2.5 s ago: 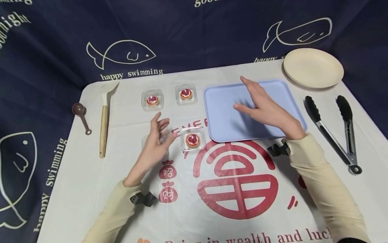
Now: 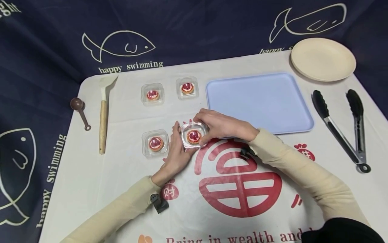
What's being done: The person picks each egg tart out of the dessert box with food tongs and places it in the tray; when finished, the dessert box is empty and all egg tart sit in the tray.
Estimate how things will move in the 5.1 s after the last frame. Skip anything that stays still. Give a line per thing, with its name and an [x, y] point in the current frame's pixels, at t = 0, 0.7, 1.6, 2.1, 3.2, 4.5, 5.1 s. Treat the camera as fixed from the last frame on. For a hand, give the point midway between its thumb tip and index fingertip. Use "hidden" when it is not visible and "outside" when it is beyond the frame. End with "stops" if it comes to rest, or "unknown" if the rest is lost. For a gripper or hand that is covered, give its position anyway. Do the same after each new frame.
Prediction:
clear plastic clamshell dessert box: [193, 135] [193, 136] [194, 135] [195, 134] [192, 138] [197, 151] [197, 151]
left hand: [191, 133] [191, 133] [192, 134] [195, 135] [191, 134] [198, 170] [189, 165]
right hand: [200, 135] [200, 134] [202, 134] [200, 131] [204, 138] [211, 167] [211, 163]

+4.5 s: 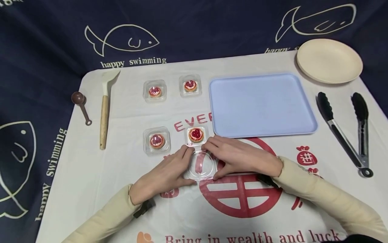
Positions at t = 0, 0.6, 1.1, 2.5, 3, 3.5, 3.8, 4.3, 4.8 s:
left hand: [199, 169] [190, 164] [156, 140] stops
right hand: [212, 167] [212, 163] [211, 155] [167, 139] stops

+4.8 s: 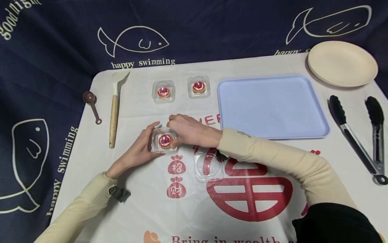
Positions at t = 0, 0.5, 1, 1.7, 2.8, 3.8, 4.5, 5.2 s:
clear plastic clamshell dessert box: [165, 140] [165, 140] [165, 138] [162, 138] [168, 153] [167, 156] stops
left hand: [165, 139] [164, 139] [165, 139] [165, 135] [169, 174] [179, 127] [190, 84] [198, 84]
right hand: [175, 142] [173, 138] [171, 136] [172, 137] [176, 175] [201, 98] [205, 80] [205, 84]

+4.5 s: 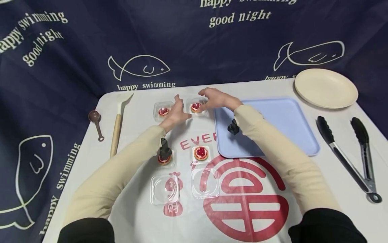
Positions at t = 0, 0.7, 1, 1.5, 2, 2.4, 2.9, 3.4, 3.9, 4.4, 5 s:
clear plastic clamshell dessert box: [196, 107] [197, 106] [197, 106] [197, 106] [197, 105] [197, 105] [197, 102] [198, 100] [199, 105] [198, 114] [197, 116]
left hand: [188, 105] [196, 105] [197, 105] [197, 105] [197, 105] [197, 105] [199, 100] [199, 95] [198, 101] [199, 122] [199, 125]
right hand: [202, 102] [202, 105] [203, 105] [203, 105] [202, 104] [202, 104] [201, 101] [203, 90] [203, 102] [203, 121] [205, 125]

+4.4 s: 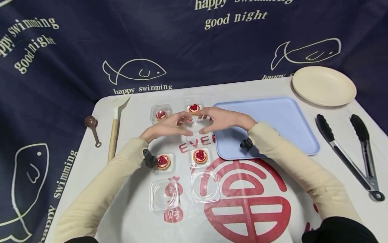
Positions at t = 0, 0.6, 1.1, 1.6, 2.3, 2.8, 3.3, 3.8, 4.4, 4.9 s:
clear plastic clamshell dessert box: [195, 117] [192, 120] [184, 123] stops
left hand: [197, 125] [197, 128] [183, 117] [158, 114] [162, 114] stops
right hand: [201, 124] [203, 128] [203, 126] [194, 116] [169, 109] stops

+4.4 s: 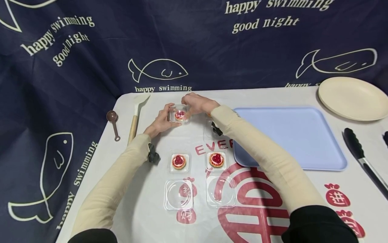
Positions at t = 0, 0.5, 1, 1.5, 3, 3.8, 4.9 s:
clear plastic clamshell dessert box: [179, 113] [179, 113] [179, 112] [179, 110] [180, 125] stops
left hand: [181, 114] [181, 114] [180, 114] [181, 109] [177, 133] [173, 132] [215, 154]
right hand: [187, 111] [187, 112] [187, 112] [186, 109] [186, 132] [190, 125] [235, 131]

